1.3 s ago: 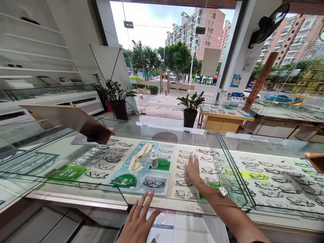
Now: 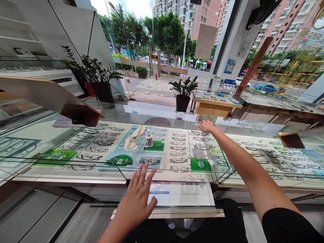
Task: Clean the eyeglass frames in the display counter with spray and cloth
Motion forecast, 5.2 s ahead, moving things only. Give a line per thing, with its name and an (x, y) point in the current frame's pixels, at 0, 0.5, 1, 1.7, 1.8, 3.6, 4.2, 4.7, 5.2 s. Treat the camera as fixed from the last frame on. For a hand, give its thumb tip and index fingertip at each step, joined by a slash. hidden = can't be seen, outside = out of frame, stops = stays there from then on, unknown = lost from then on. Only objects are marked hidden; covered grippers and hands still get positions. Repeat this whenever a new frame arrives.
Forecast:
beige cleaning cloth: (134, 138) (134, 138) (134, 138) (134, 138) (134, 138) (134, 138) (134, 138) (134, 138) (139, 117)
thin rose-gold eyeglasses: hidden hidden hidden hidden hidden (181, 133) (159, 179) (192, 129) (200, 119)
left hand: (152, 192)/(157, 169) (153, 191)/(157, 168) (152, 190)/(158, 168) (153, 192)/(158, 168) (153, 193)/(158, 169) (150, 190)/(157, 165) (146, 190)/(152, 168) (125, 144)/(128, 137) (144, 113)/(141, 112)
right hand: (197, 124)/(199, 129) (192, 126)/(194, 124) (180, 133)/(185, 131) (167, 197)/(168, 197) (169, 184)/(172, 191) (177, 136)/(179, 132) (162, 190)/(158, 177) (198, 134)/(191, 130) (199, 119)/(199, 122)

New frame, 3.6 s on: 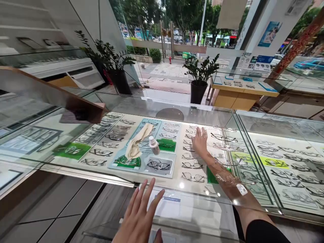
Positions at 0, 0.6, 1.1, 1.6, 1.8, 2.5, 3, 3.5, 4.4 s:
beige cleaning cloth: (138, 141) (138, 141) (138, 141) (142, 116) (166, 104) (206, 128) (201, 142) (180, 230) outside
hinged glass counter door: (185, 213) (185, 213) (185, 213) (185, 213) (185, 213) (185, 213) (185, 213) (187, 184) (177, 199)
thin rose-gold eyeglasses: (197, 133) (170, 202) (224, 144) (225, 116) (224, 116) (228, 118) (225, 122) stops
left hand: (155, 221)/(165, 191) (148, 230)/(157, 198) (122, 157)/(129, 145) (149, 111)/(146, 108) (174, 94)/(179, 87) (202, 133)/(208, 128) (199, 143)/(202, 141) (189, 212)/(194, 194) (151, 222)/(155, 204)
right hand: (193, 137)/(194, 131) (172, 222)/(167, 197) (234, 159)/(218, 143) (224, 117)/(223, 120) (223, 118)/(222, 121) (225, 117)/(222, 122) (218, 134)/(216, 126) (205, 210)/(198, 203) outside

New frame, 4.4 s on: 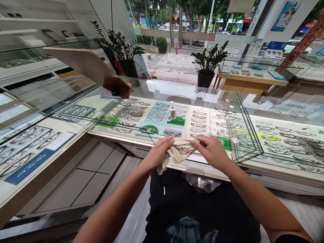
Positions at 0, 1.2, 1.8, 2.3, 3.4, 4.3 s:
beige cleaning cloth: (174, 153) (147, 122) (149, 118) stops
hinged glass counter door: (186, 146) (188, 158) (186, 153) stops
thin brown-rimmed eyeglasses: (198, 140) (198, 140) (198, 140) hidden (194, 131) (195, 129)
black-rimmed eyeglasses: (198, 133) (198, 133) (198, 133) (198, 133) hidden (201, 142)
left hand: (174, 139)/(174, 138) (154, 115)/(151, 113) stops
right hand: (190, 142)/(200, 151) (205, 155)/(210, 169) (199, 145)/(199, 147) unknown

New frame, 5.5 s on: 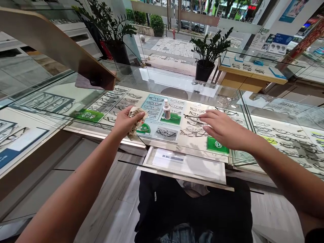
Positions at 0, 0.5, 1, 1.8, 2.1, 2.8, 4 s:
dark thin-rimmed eyeglasses: hidden hidden hidden hidden hidden (198, 135) (180, 168)
left hand: (146, 114)/(141, 114) (145, 114)/(141, 114) (145, 114)/(141, 114) (145, 114)/(141, 113) (139, 110)/(140, 110) (139, 109)/(134, 112) (130, 120)/(131, 110)
right hand: (202, 128)/(197, 124) (197, 125)/(196, 123) (196, 127)/(195, 126) (181, 154)/(179, 152) unknown

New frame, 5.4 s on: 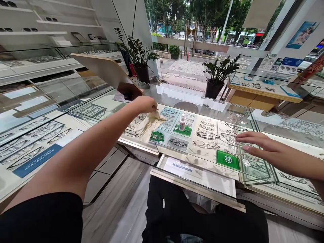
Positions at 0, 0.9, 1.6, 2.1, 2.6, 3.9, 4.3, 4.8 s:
beige cleaning cloth: (153, 120) (150, 124) (150, 124) (149, 124) hidden (152, 130) (156, 130) (160, 126)
dark thin-rimmed eyeglasses: (233, 138) (209, 125) (206, 129) stops
left hand: (155, 111)/(157, 110) (147, 125)/(148, 117) (137, 126)/(138, 117) (135, 128)/(134, 124) unknown
right hand: (244, 148)/(235, 141) (207, 124)/(209, 127) (205, 130)/(206, 132) (210, 142)/(206, 134) (158, 152)/(157, 148) (154, 147)/(158, 136) (155, 152)/(158, 138) (153, 158)/(156, 144)

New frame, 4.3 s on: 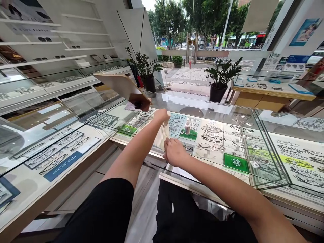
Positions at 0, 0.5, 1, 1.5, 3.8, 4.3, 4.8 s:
beige cleaning cloth: (163, 134) (167, 130) (165, 127) stops
black wire eyeglasses: hidden hidden hidden hidden (212, 154) (207, 173) (221, 181)
left hand: (172, 118)/(167, 116) (178, 114)/(174, 114) (164, 119)/(163, 114) (151, 133)/(150, 125) (171, 142)/(169, 142) (164, 134)/(159, 123) (171, 117)/(165, 110)
right hand: (163, 155)/(165, 142) (161, 161)/(163, 148) (163, 159)/(164, 146) (163, 161)/(165, 150) (204, 162)/(201, 155) (212, 180)/(209, 175) (236, 197)/(226, 181)

